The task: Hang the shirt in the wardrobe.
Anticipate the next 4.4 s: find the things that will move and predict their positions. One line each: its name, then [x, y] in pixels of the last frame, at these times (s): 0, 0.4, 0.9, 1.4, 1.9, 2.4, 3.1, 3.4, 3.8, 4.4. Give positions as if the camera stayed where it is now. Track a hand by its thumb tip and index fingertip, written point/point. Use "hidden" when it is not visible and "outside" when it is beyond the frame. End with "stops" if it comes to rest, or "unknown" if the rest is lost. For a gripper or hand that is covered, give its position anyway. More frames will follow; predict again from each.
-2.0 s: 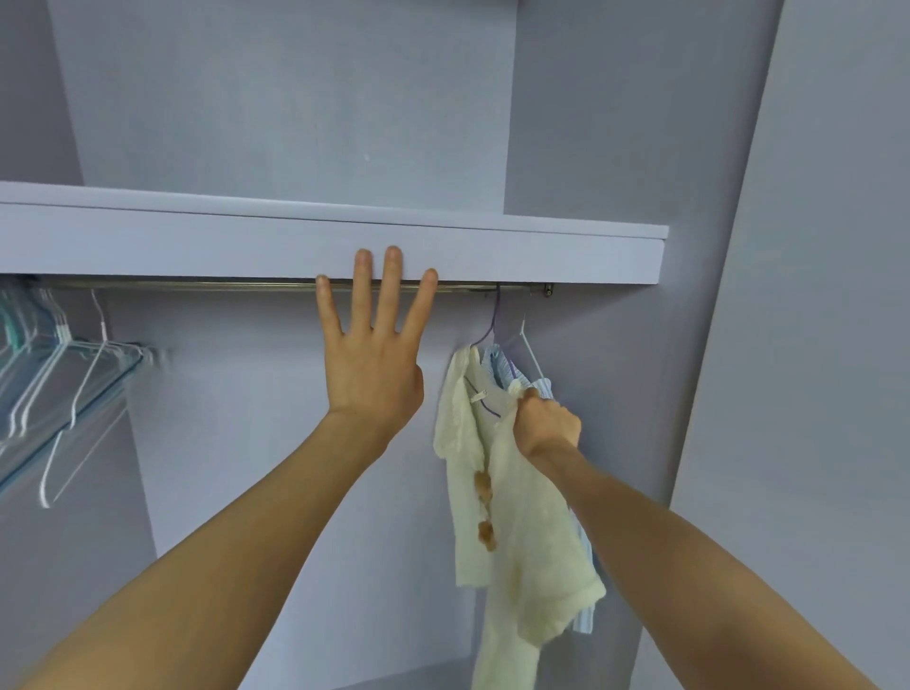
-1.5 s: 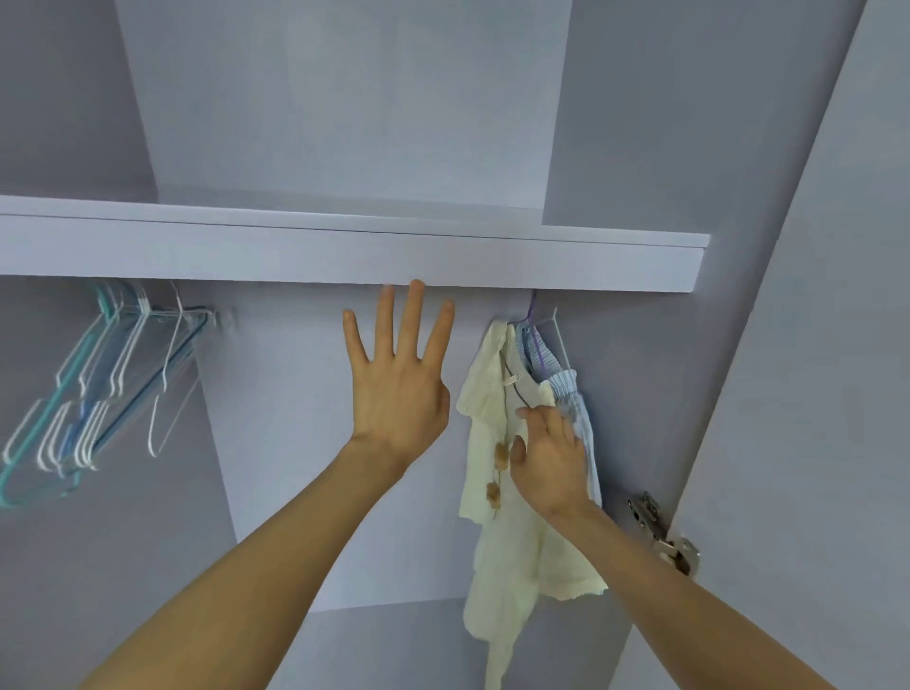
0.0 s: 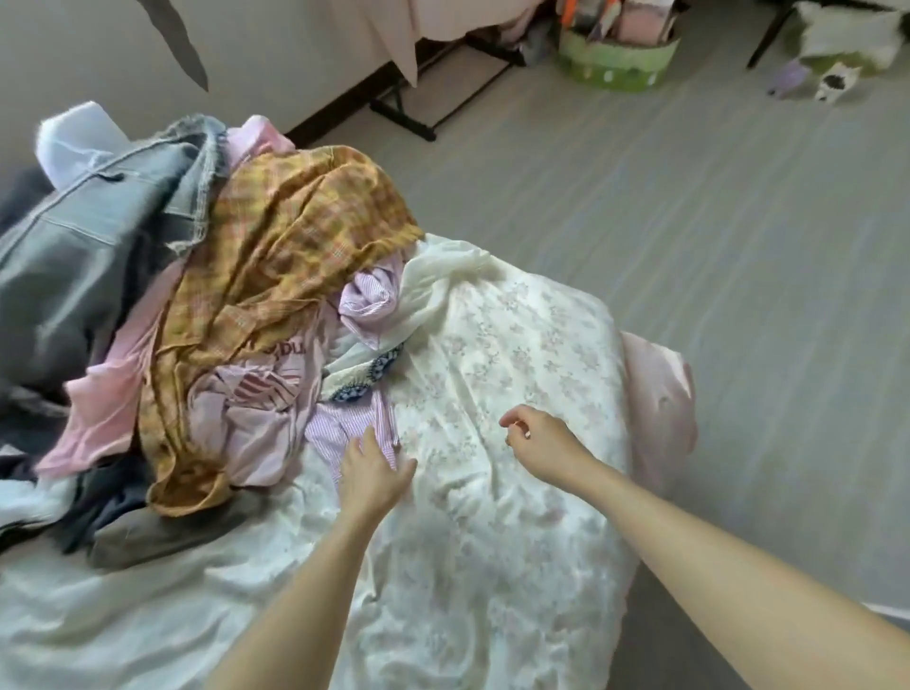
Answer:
pink striped shirt: [355, 413] [355, 413] [346, 307] [356, 308] [539, 346] hidden outside outside hidden hidden
left hand: [409, 456]/[366, 428] [387, 361]/[346, 324] [364, 326]/[368, 337] [350, 342]/[351, 345] [450, 330]/[455, 305] unknown
right hand: [515, 421]/[499, 421] [464, 382]/[453, 385] [429, 310]/[422, 315] [404, 291]/[395, 300] [620, 261]/[618, 277] unknown

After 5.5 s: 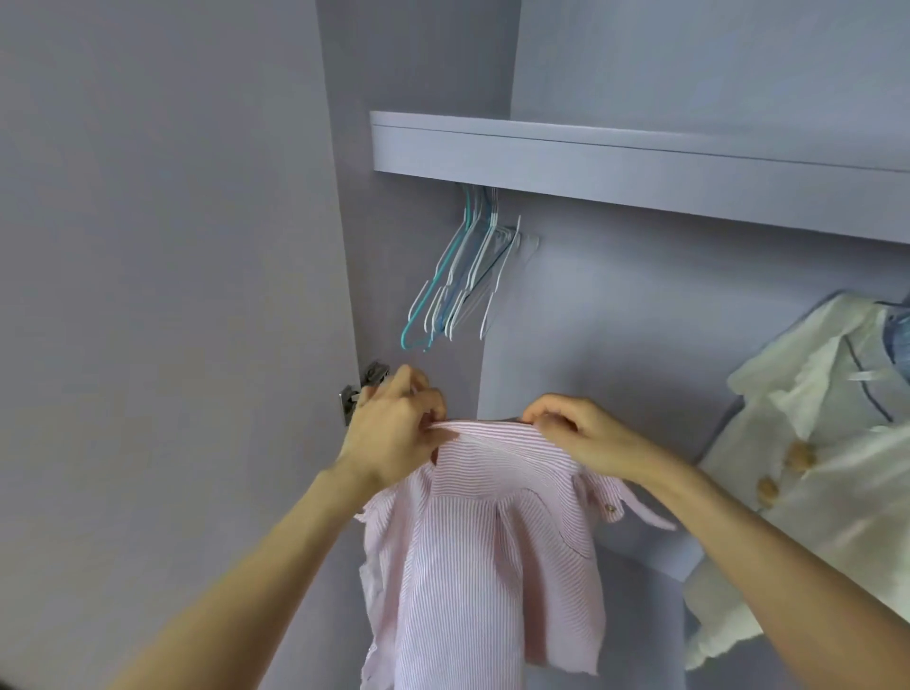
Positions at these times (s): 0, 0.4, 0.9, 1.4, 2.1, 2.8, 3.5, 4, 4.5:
pink striped shirt: [483, 555] [515, 509] [501, 495] [448, 513] [399, 484] [401, 528] [414, 584] [406, 549] [423, 557]
white wire hanger: [500, 277] [500, 277] [500, 277] [500, 277] [493, 272] [568, 356] [550, 526] [563, 494] [521, 471]
left hand: [446, 431]/[435, 422] [457, 391]/[475, 374] [431, 364]/[443, 359] [445, 359]/[445, 354] [399, 353]/[392, 358] [381, 387]/[384, 377] [410, 414]/[416, 415] [405, 370]/[405, 365] [455, 427]/[467, 403]
right hand: [529, 423]/[519, 429] [579, 428]/[579, 417] [622, 457]/[605, 460] [503, 427]/[493, 426] [478, 296]/[472, 305] [516, 433]/[522, 416] [600, 475]/[615, 508] [577, 438]/[587, 476] [539, 409]/[531, 445]

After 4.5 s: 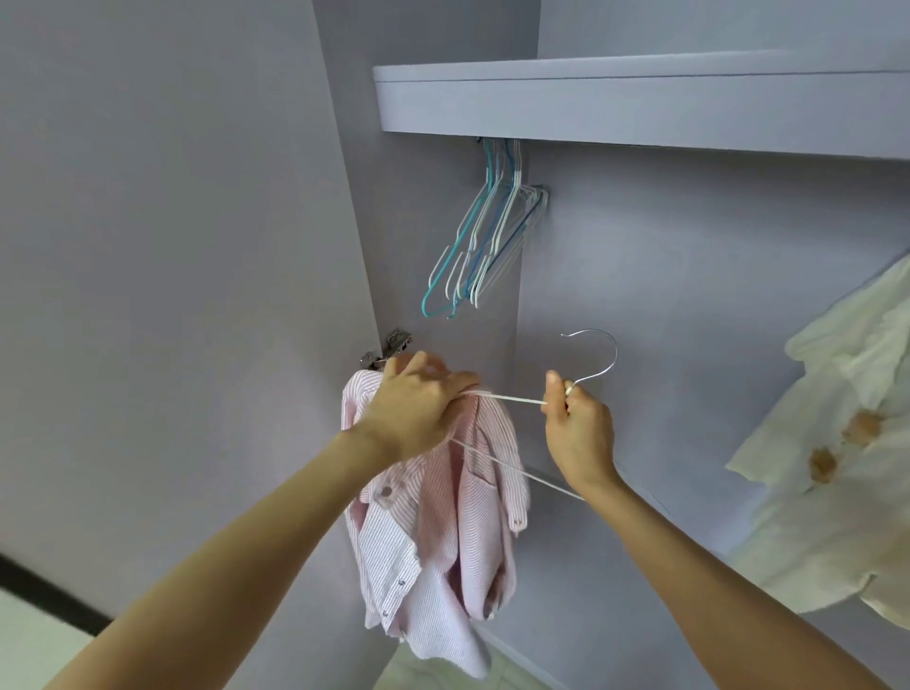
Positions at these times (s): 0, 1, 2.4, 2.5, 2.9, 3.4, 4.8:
pink striped shirt: [434, 512] [446, 501] [486, 485] [485, 486] [471, 482] [479, 494] [525, 462]
white wire hanger: [533, 434] [542, 440] [493, 370] [500, 369] [498, 375] [500, 392] [551, 364]
left hand: [466, 390]/[480, 366] [427, 398]/[431, 373] [421, 355]/[425, 338] [433, 361]/[435, 343] [436, 373]/[440, 368] [464, 393]/[461, 352] [529, 336]/[540, 323]
right hand: [554, 372]/[547, 409] [561, 373]/[554, 351] [553, 367]/[576, 389] [544, 327]/[544, 307] [530, 308]/[515, 318] [517, 324]/[509, 344] [682, 414]/[699, 425]

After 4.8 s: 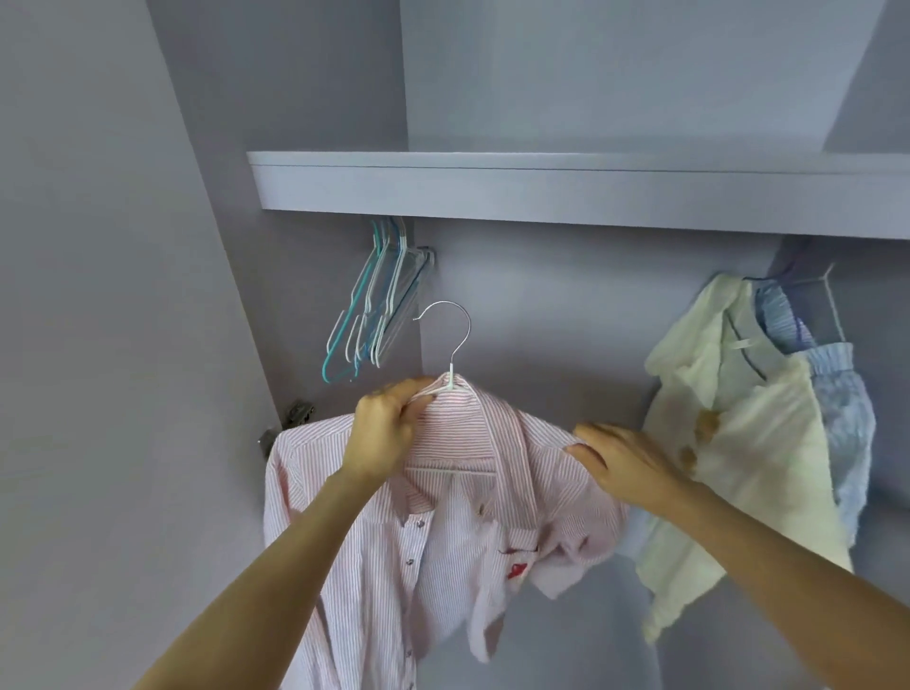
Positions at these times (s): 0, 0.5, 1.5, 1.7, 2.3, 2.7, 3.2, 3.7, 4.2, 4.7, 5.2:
pink striped shirt: [441, 519] [596, 543] [690, 445] [705, 462] [718, 483] stops
white wire hanger: [449, 420] [604, 375] [754, 284] [759, 284] [760, 283] hidden hidden hidden hidden hidden hidden
left hand: [427, 393]/[436, 379] [556, 371]/[557, 322] [651, 266]/[677, 180] [640, 281]/[672, 196] [469, 514]/[460, 463] outside unknown
right hand: [569, 442]/[585, 449] [686, 460]/[690, 460] [764, 372]/[757, 363] [781, 394]/[787, 357] [551, 516]/[532, 501] outside unknown

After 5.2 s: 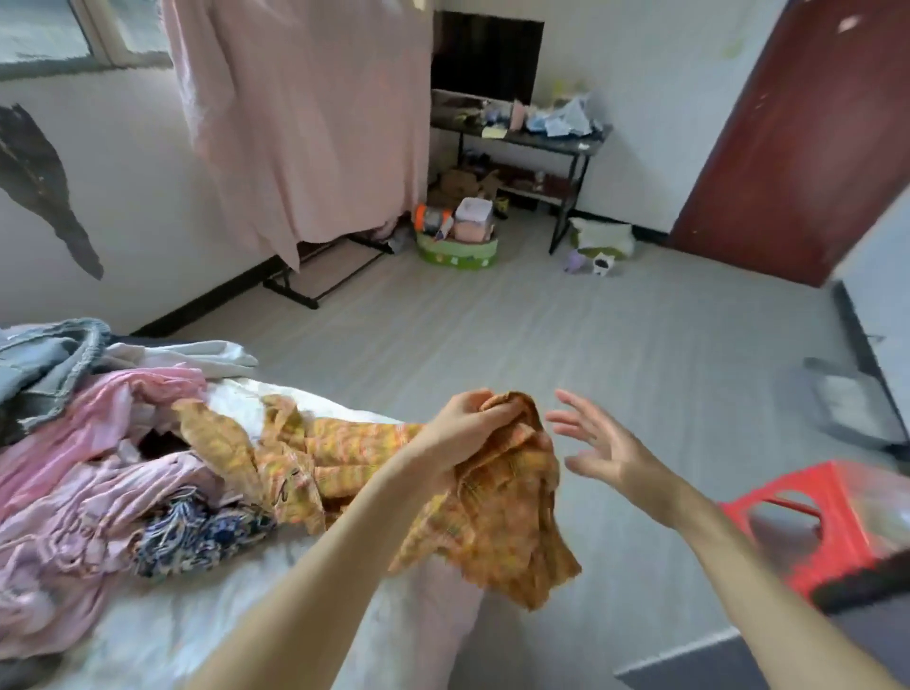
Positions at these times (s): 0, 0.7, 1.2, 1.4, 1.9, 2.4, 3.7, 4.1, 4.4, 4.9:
yellow-orange plaid shirt: [427, 491] [601, 610] outside outside hidden hidden outside outside outside outside
left hand: [525, 402]/[524, 423] [714, 557]/[700, 578] outside outside unknown
right hand: [552, 460]/[549, 397] [862, 557]/[847, 529] outside outside outside unknown

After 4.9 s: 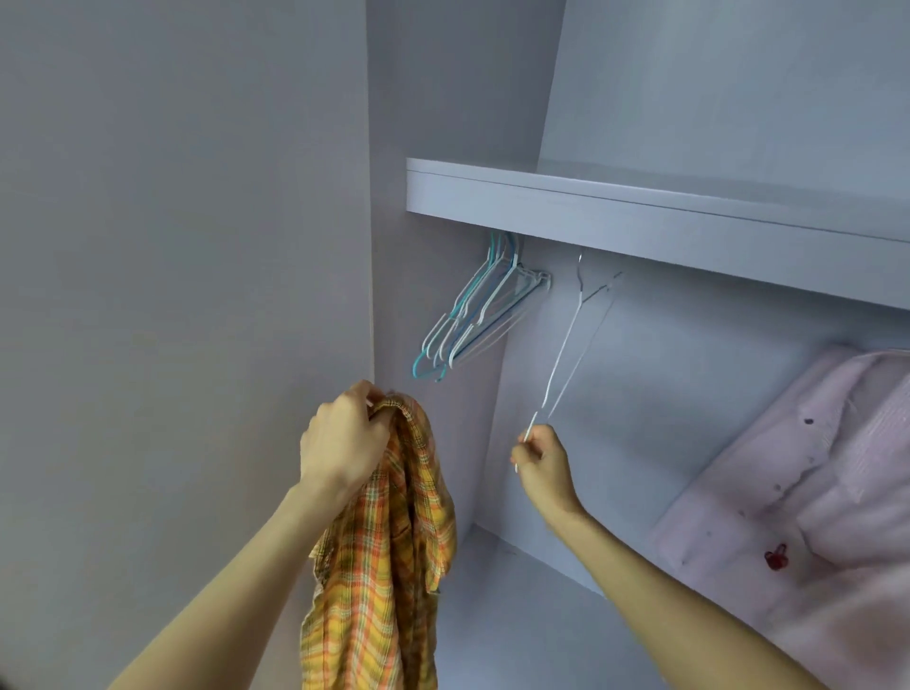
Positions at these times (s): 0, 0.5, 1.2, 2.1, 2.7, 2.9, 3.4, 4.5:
yellow-orange plaid shirt: [381, 555] outside outside outside outside outside outside [375, 683]
white wire hanger: [569, 356] [557, 537] [529, 617] [520, 597] [515, 557] [513, 575] [482, 612] [411, 558]
left hand: [380, 400]/[382, 393] [352, 483]/[334, 525] [360, 491]/[352, 526] [346, 524]/[354, 487] [384, 519]/[383, 494] [396, 514]/[382, 504] [304, 537]/[352, 518] [204, 567]/[251, 524]
right hand: [519, 457]/[525, 453] [544, 600]/[537, 626] [596, 564]/[615, 597] [508, 490]/[544, 531] [518, 466]/[531, 505] [501, 478]/[503, 503] [508, 543]/[467, 521] [570, 481]/[568, 449]

